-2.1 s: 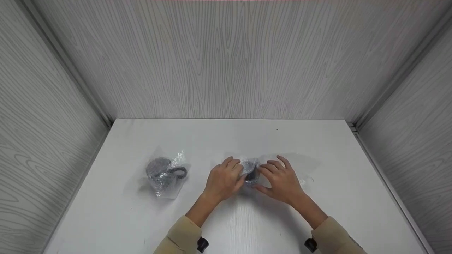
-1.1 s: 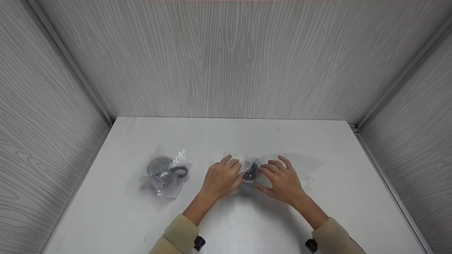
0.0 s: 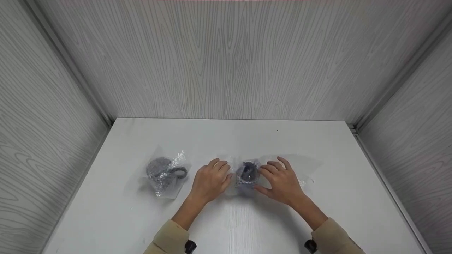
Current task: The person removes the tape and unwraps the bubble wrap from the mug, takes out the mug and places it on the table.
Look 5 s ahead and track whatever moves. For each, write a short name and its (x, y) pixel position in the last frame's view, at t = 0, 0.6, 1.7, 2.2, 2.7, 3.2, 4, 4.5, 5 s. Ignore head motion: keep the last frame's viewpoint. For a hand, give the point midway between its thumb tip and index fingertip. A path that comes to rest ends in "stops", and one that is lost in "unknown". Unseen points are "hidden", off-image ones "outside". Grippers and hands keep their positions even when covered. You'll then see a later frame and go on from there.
left hand: (227, 167) (221, 169) (212, 168) (208, 168) (203, 170) (200, 172) (199, 171) (201, 165) (213, 161)

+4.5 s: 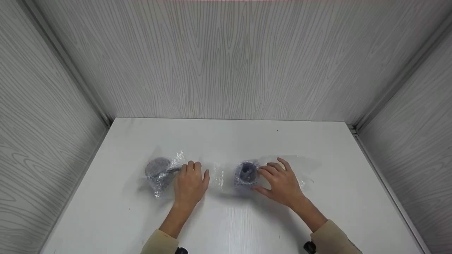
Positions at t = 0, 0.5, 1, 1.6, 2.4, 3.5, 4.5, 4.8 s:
left hand: (200, 166) (212, 162) (228, 164) (241, 167) stops

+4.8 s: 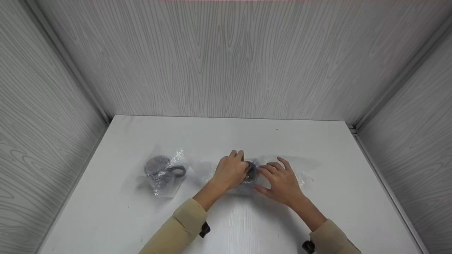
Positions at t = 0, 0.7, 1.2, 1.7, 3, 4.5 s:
left hand: (244, 164) (243, 164) (242, 163) (242, 163) (237, 165) (231, 185)

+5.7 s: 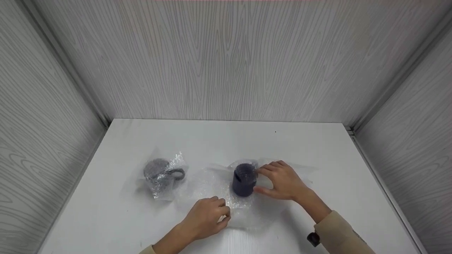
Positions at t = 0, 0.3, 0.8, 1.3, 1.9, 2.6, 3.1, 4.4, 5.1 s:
left hand: (225, 214) (225, 219) (224, 212) (224, 195) (228, 182) (235, 177) stops

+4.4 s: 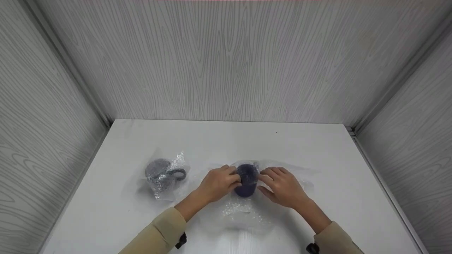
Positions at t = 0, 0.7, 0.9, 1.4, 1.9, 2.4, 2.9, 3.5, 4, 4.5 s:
right hand: (255, 178) (256, 177) (256, 176) (256, 172) (258, 165) (259, 157) (260, 150) (261, 146) (261, 142) (259, 138)

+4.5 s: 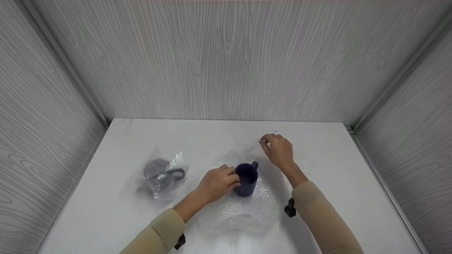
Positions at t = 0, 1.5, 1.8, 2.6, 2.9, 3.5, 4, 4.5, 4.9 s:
left hand: (236, 180) (236, 180) (236, 179) (236, 179) (236, 180) (237, 178) (243, 173) (247, 171) (250, 172)
right hand: (258, 137) (264, 143) (266, 153) (261, 177) (260, 184) (259, 193) stops

